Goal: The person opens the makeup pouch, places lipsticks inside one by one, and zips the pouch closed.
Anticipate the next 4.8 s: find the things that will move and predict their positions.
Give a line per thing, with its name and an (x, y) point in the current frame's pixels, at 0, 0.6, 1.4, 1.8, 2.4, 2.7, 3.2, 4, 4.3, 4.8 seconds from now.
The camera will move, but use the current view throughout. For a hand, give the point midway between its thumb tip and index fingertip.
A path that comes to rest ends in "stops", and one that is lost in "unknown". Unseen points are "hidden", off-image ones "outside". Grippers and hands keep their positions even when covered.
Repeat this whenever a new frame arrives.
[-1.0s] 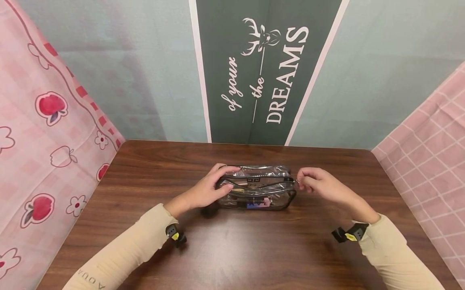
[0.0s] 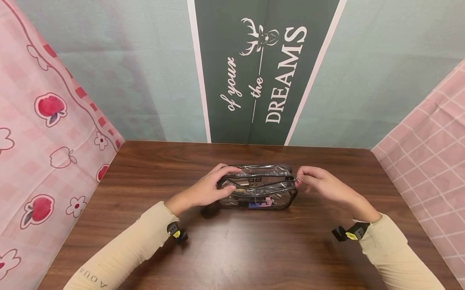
right hand: (305, 182) (303, 182) (296, 178) (288, 178) (283, 178) (280, 178) (277, 178) (261, 180) (263, 180) (273, 178)

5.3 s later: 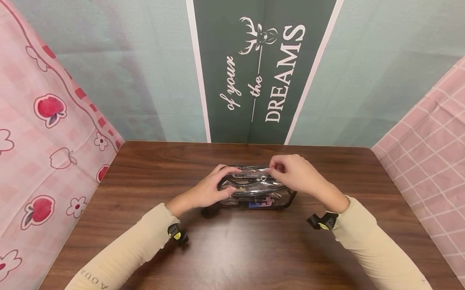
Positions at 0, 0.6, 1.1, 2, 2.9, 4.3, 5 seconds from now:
left hand: (243, 182) (243, 182) (244, 182) (243, 181) (264, 180) stops

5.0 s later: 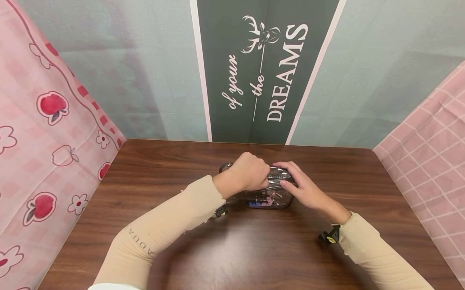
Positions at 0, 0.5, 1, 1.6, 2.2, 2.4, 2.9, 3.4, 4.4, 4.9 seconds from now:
left hand: (267, 178) (266, 177) (266, 175) (260, 174) (257, 174) (256, 173) (249, 173) (242, 173) (224, 173) (218, 175)

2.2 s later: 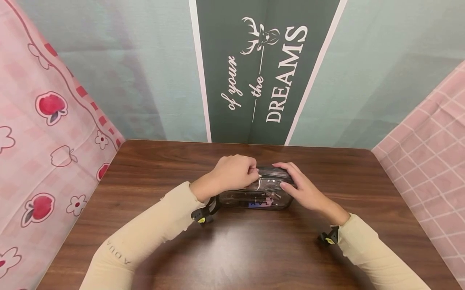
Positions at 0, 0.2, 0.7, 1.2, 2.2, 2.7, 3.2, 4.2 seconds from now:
left hand: (256, 175) (255, 175) (248, 174) (241, 174) (223, 175) (217, 176) (213, 179) unknown

